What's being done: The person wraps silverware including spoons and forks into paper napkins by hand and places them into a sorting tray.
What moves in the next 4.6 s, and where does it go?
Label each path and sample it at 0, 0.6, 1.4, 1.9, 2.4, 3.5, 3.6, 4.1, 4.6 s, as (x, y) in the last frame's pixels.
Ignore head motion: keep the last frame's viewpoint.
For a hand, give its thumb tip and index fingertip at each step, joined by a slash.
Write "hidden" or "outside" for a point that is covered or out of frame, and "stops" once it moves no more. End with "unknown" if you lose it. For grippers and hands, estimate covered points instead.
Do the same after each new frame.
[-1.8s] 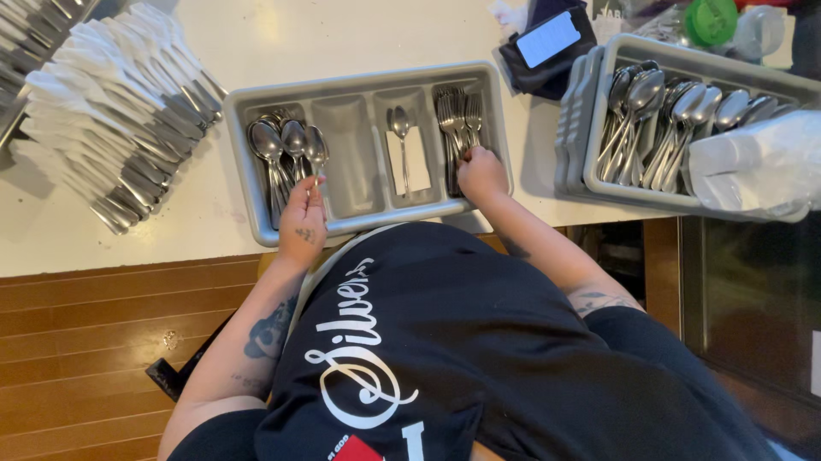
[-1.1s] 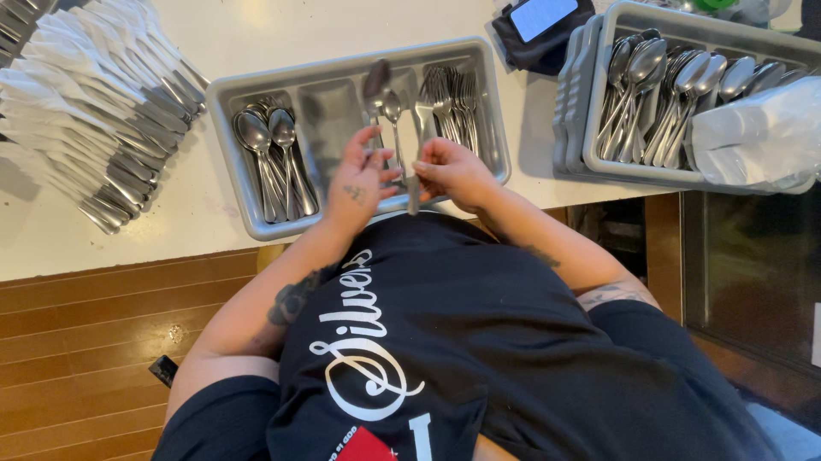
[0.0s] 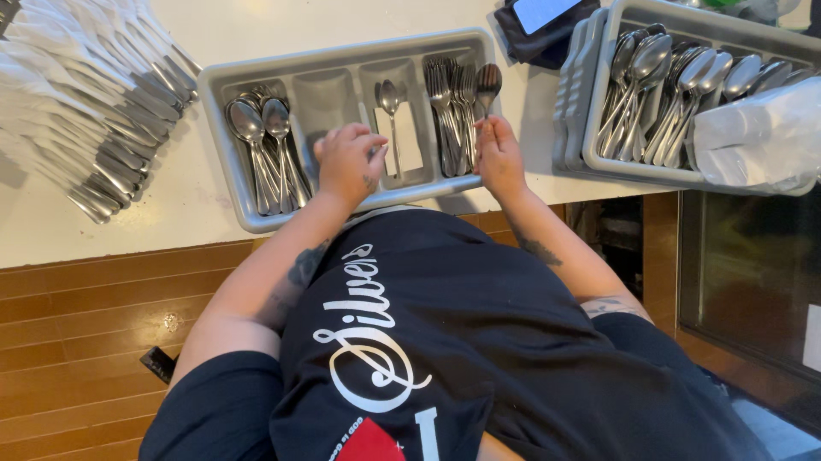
metal spoon: (486, 105) (481, 118) (485, 121) (461, 156) (455, 100) (424, 115) stops
metal fork: (486, 108) (481, 120) (485, 123) (461, 156) (455, 105) (424, 120) stops
white paper napkins: (402, 137) (407, 135) (413, 146) (425, 162) (416, 139) (381, 166) stops
left hand: (383, 152)/(382, 145) (403, 146)/(396, 141) (402, 144)/(402, 143) (417, 155)/(432, 152) (404, 175)/(396, 135) (360, 187)/(347, 140) (359, 184)/(342, 139) (351, 179)/(337, 136) (366, 187)/(364, 145)
right hand: (487, 125)/(477, 128) (487, 132)/(475, 135) (468, 150)/(481, 150) (433, 179)/(445, 162) (416, 156)/(420, 128) (393, 174)/(393, 151) stops

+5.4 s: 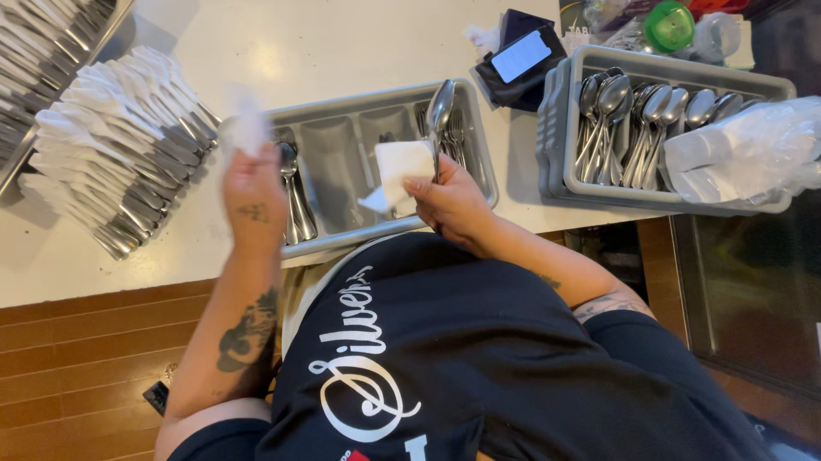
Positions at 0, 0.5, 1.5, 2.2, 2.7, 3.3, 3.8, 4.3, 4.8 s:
metal spoon: (436, 132) (430, 135) (528, 148) (538, 144) (479, 125) (448, 123) (447, 130) (459, 135) (434, 145)
metal fork: (436, 137) (430, 140) (527, 152) (538, 148) (478, 129) (449, 127) (448, 135) (460, 139) (432, 148)
white paper napkins: (403, 170) (384, 167) (487, 142) (507, 159) (454, 162) (415, 160) (411, 158) (394, 165) (303, 149)
left hand: (269, 145)/(276, 144) (370, 195)/(387, 149) (484, 165)/(494, 143) (510, 183)/(516, 138) (464, 195)/(456, 153) (405, 191)/(412, 152) (413, 184)/(418, 162) (383, 176)/(384, 150) (310, 169)/(304, 139)
right hand: (411, 180)/(407, 169) (406, 181)/(404, 159) (493, 178)/(497, 156) (504, 186)/(505, 162) (461, 182)/(461, 164) (433, 178)/(433, 161) (425, 174)/(425, 162) (437, 160)/(441, 161) (430, 184)/(421, 184)

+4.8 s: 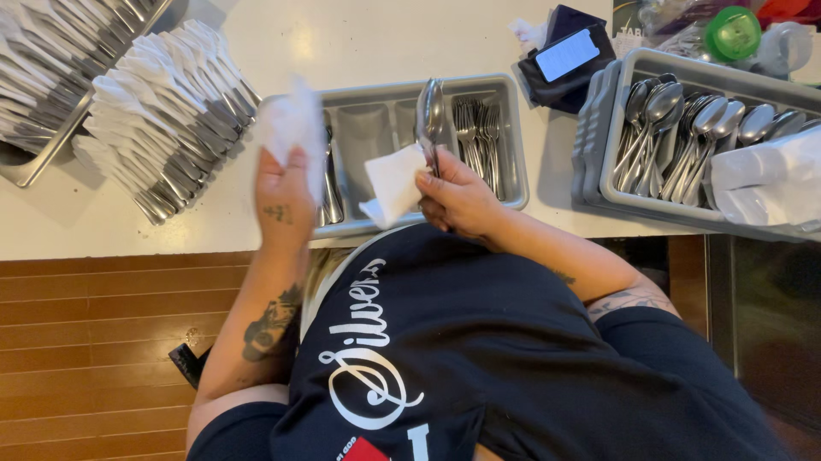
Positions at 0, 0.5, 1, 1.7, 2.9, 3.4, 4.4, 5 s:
metal spoon: (431, 132) (429, 133) (429, 133) (427, 131) (446, 121) (394, 178) (407, 208) (387, 202)
metal fork: (428, 136) (428, 138) (429, 138) (427, 136) (446, 121) (394, 178) (407, 208) (387, 202)
white paper napkins: (293, 128) (376, 168) (376, 164) (372, 152) (337, 153) (348, 149) (413, 163) (365, 167)
left hand: (299, 150)/(295, 118) (370, 197)/(369, 141) (373, 204)/(367, 130) (380, 176)/(365, 137) (315, 146)/(306, 116) (300, 137)/(342, 125) (399, 172)/(393, 75) (361, 159)/(346, 64)
right hand: (424, 174)/(415, 174) (408, 176)/(412, 166) (411, 173)/(413, 167) (402, 180)/(412, 168) (450, 138)/(453, 148) (418, 196)/(398, 197) (420, 180)/(434, 137) (421, 177)/(389, 162)

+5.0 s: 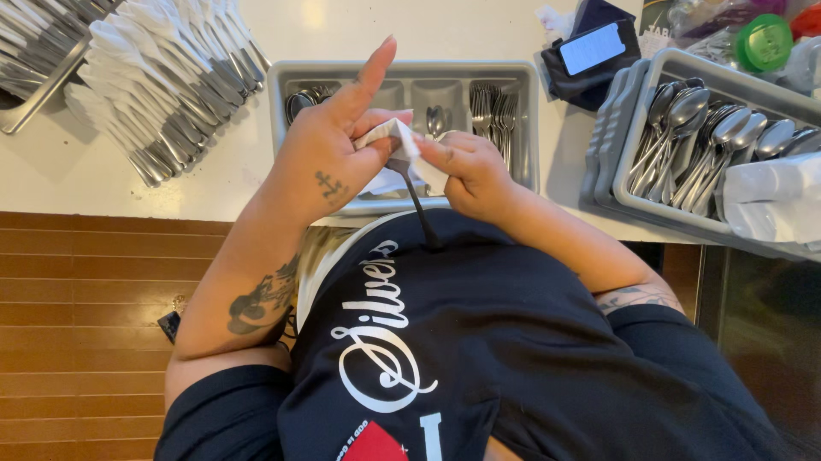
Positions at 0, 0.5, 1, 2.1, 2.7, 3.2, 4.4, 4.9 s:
metal spoon: (410, 190) (412, 204) (381, 191) (363, 199) (347, 185) (336, 160) (365, 149) (367, 160)
metal fork: (410, 190) (412, 204) (381, 191) (363, 199) (347, 185) (336, 160) (365, 149) (367, 160)
white paper napkins: (391, 151) (406, 162) (343, 189) (344, 180) (322, 171) (306, 152) (325, 125) (320, 140)
left hand: (390, 142)/(389, 39) (394, 157)/(387, 48) (326, 137)/(362, 125) (334, 162)/(344, 166) (332, 154)/(339, 155) (304, 139)/(315, 133) (359, 150)/(370, 130) (353, 147)/(364, 137)
right hand: (444, 167)/(414, 148) (415, 163)/(420, 131) (356, 147)/(366, 132) (352, 161)/(359, 157) (346, 203)/(329, 186) (364, 186)/(351, 156) (399, 180)/(410, 179) (400, 186)/(407, 208)

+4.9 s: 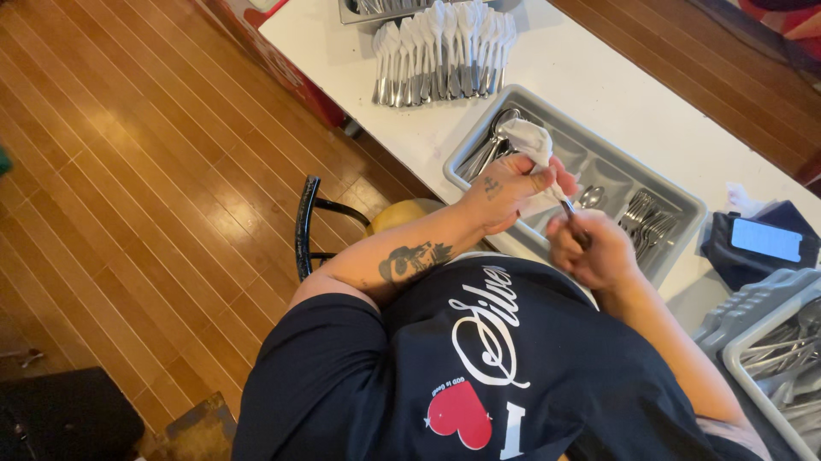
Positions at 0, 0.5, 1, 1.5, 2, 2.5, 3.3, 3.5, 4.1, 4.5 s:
metal spoon: (554, 183) (550, 177) (545, 182) (540, 184) (530, 177) (488, 104) hidden hidden hidden hidden
metal fork: (554, 183) (550, 177) (545, 182) (540, 184) (530, 177) (488, 104) hidden hidden hidden hidden
white paper napkins: (532, 147) (531, 139) (522, 142) (520, 146) (511, 140) (475, 82) hidden hidden hidden hidden
black metal chair with tan seat: (353, 228) (353, 228) (353, 228) (353, 228) (353, 228) (353, 228) (353, 228) (459, 118) (420, 248) (406, 263)
left hand: (549, 169)/(559, 168) (547, 163)/(558, 166) (539, 168)/(550, 172) (537, 179)/(545, 181) (528, 175)/(536, 179) (492, 112)/(500, 110) (432, 127)/(426, 124) (370, 189)/(356, 149) (331, 287)/(291, 259) (330, 286)/(300, 286)
right hand: (570, 215)/(558, 237) (564, 214)/(543, 224) (560, 215)/(550, 231) (557, 216)/(550, 240) (553, 203)/(533, 220) (543, 186)/(589, 147) (606, 258)/(635, 241) (603, 252)/(626, 238) (598, 249)/(608, 245) (599, 255)/(602, 258)

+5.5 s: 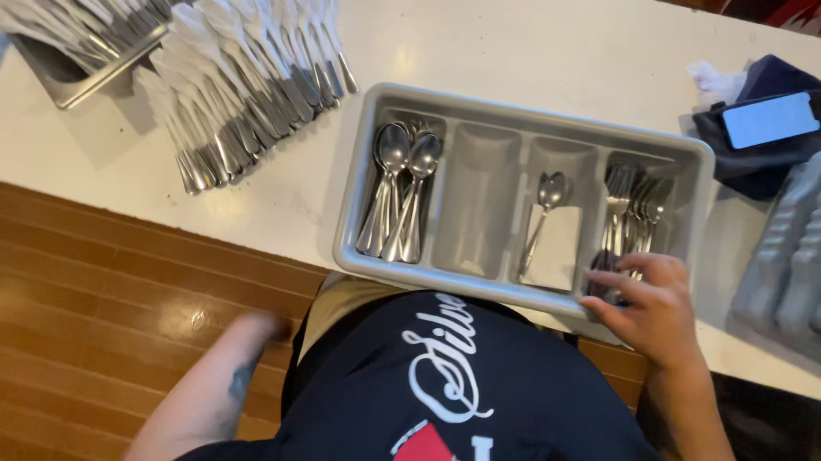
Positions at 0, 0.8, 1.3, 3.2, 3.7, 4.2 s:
left hand: (317, 250)/(300, 254) (370, 230)/(375, 189) (501, 222)/(523, 181) (536, 283)/(546, 289) (530, 287)/(546, 297) (527, 291)/(539, 297)
right hand: (586, 301)/(597, 272) (601, 299)/(607, 296) (588, 290)/(606, 280) unknown

